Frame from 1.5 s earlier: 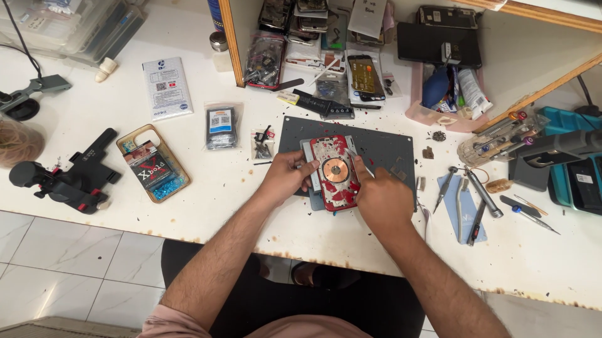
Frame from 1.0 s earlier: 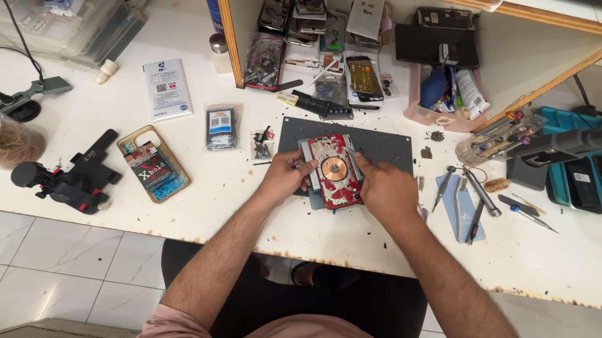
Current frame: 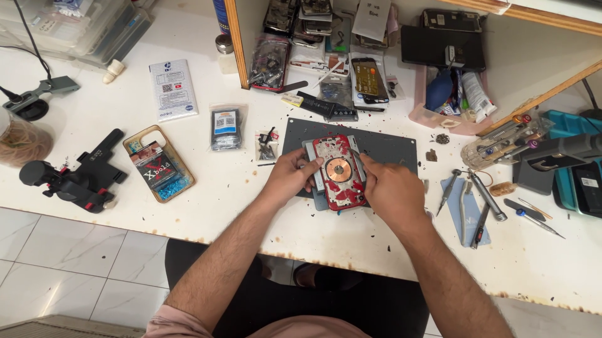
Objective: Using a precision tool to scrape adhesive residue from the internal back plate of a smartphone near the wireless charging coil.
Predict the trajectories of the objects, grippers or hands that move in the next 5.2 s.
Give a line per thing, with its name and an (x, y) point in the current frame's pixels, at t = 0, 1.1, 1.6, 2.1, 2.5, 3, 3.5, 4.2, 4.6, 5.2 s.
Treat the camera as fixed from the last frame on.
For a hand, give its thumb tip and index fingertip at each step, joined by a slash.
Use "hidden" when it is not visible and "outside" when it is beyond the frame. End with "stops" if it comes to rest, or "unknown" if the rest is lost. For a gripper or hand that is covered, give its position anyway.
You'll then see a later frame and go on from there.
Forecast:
metal scraping knife: (358, 156) (361, 155) (375, 165) (349, 158) (345, 158) (343, 156) (345, 157) (351, 150) (346, 153) (359, 143)
left hand: (318, 163)/(313, 155) (320, 162)/(314, 153) (322, 171)/(311, 166) (329, 176)/(326, 183) (330, 177)/(324, 185) (331, 177)/(325, 182) (331, 178)/(324, 183) (329, 176)/(324, 182) stops
right hand: (371, 170)/(363, 159) (375, 167)/(365, 157) (378, 168)/(372, 157) (360, 168)/(357, 158) (361, 170)/(352, 161) (366, 169)/(353, 161) (362, 162)/(352, 156) (366, 159)/(359, 150) (362, 163)/(352, 155) (364, 153)/(362, 146)

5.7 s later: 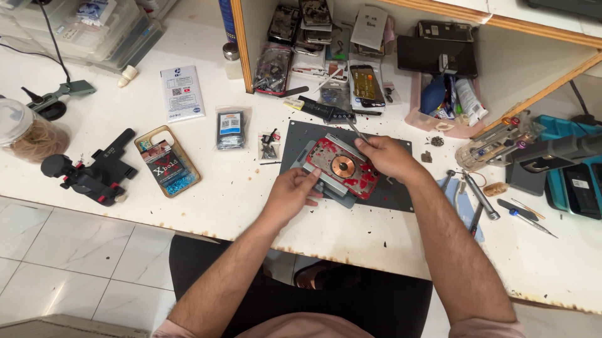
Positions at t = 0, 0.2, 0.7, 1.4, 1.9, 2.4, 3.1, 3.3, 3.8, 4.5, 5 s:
metal scraping knife: (360, 134) (367, 143) (378, 161) (379, 173) (425, 208) (448, 217) (448, 219) (449, 218) hidden hidden (447, 195)
left hand: (319, 171)/(314, 177) (316, 161)/(311, 163) (318, 152)/(312, 155) (315, 157)/(313, 157) (295, 157)/(300, 148) (249, 209)/(232, 197) (246, 198)/(234, 191) (246, 198)/(235, 192) (246, 198)/(238, 192) (243, 199)/(237, 194) (246, 198)/(246, 195)
right hand: (360, 142)/(360, 162) (368, 154)/(364, 173) (382, 171)/(369, 186) (384, 192)/(380, 182) (421, 217)/(421, 217) (436, 230)/(450, 224) (440, 230)/(450, 226) (441, 231)/(451, 225) (548, 205)/(526, 214) outside (449, 208)/(450, 201)

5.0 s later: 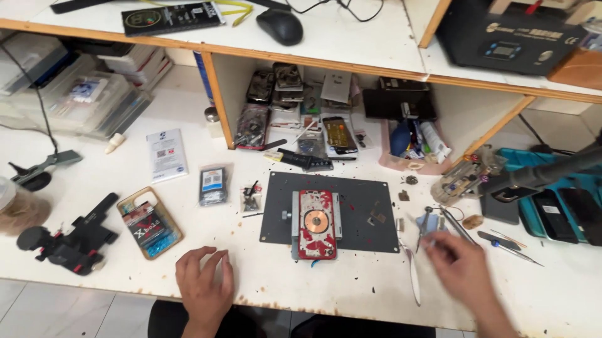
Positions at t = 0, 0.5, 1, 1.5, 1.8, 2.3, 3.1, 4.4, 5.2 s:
metal scraping knife: (421, 235) (437, 244) (432, 238) (434, 236) (435, 239) (399, 242) hidden hidden (383, 244)
left hand: (223, 256)/(223, 253) (229, 256)/(228, 253) (225, 255)/(220, 248) (224, 256)/(222, 250) (224, 256)/(221, 250) (225, 257)/(221, 249) (360, 201)/(359, 162) (350, 218)/(352, 201) (281, 210)/(281, 207)
right hand: (425, 247)/(426, 240) (432, 247)/(437, 247) (429, 246)/(435, 243) (433, 247)/(439, 239) (435, 248)/(440, 240) (400, 259)/(398, 249) (406, 150)/(347, 146) (349, 205)/(339, 177) (393, 266)/(402, 271)

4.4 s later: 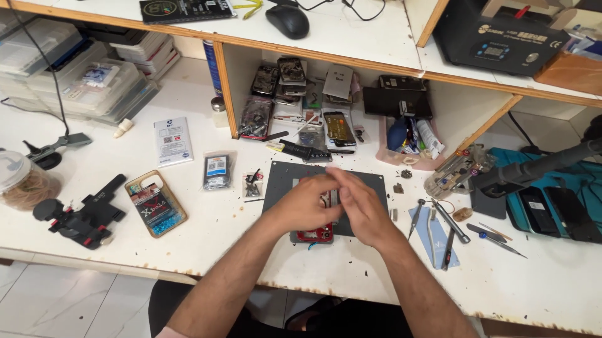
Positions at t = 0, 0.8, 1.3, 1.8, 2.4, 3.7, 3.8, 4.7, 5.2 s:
red smartphone in grey clamp fixture: (313, 230) (313, 230) (310, 211) (308, 207) (298, 204) (306, 202) (307, 201) (310, 206) (311, 206)
metal scraping knife: hidden (376, 233) (380, 236) (389, 225) (354, 191) (335, 196) (336, 195) (336, 196) (339, 200)
left hand: (345, 201)/(347, 186) (281, 194)/(281, 193) (286, 198)/(291, 199) (291, 200)/(294, 199) (294, 200)/(294, 200) (309, 210)/(295, 200) (310, 210)/(295, 200) (311, 210)/(300, 198) (311, 210)/(303, 200)
right hand: (345, 186)/(336, 162) (384, 253)/(393, 258) (386, 257)/(390, 263) (390, 233)/(387, 236) (366, 207)/(360, 202) (349, 214)/(338, 199) (351, 212)/(340, 199) (353, 207)/(343, 200) (355, 208)/(343, 197)

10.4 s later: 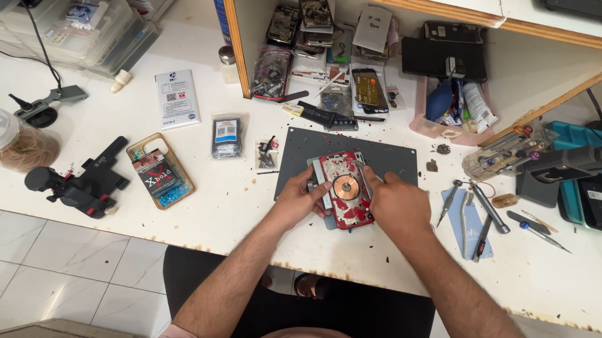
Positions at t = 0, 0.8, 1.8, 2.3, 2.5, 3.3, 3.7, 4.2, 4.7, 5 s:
right hand: (382, 189)/(368, 173) (381, 189)/(371, 174) (378, 196)/(368, 175) (382, 193)/(369, 177) (383, 195)/(369, 179) (381, 194)/(372, 177) (375, 194)/(366, 174) (370, 193)/(362, 173) (374, 193)/(361, 175) (371, 180)/(365, 170)

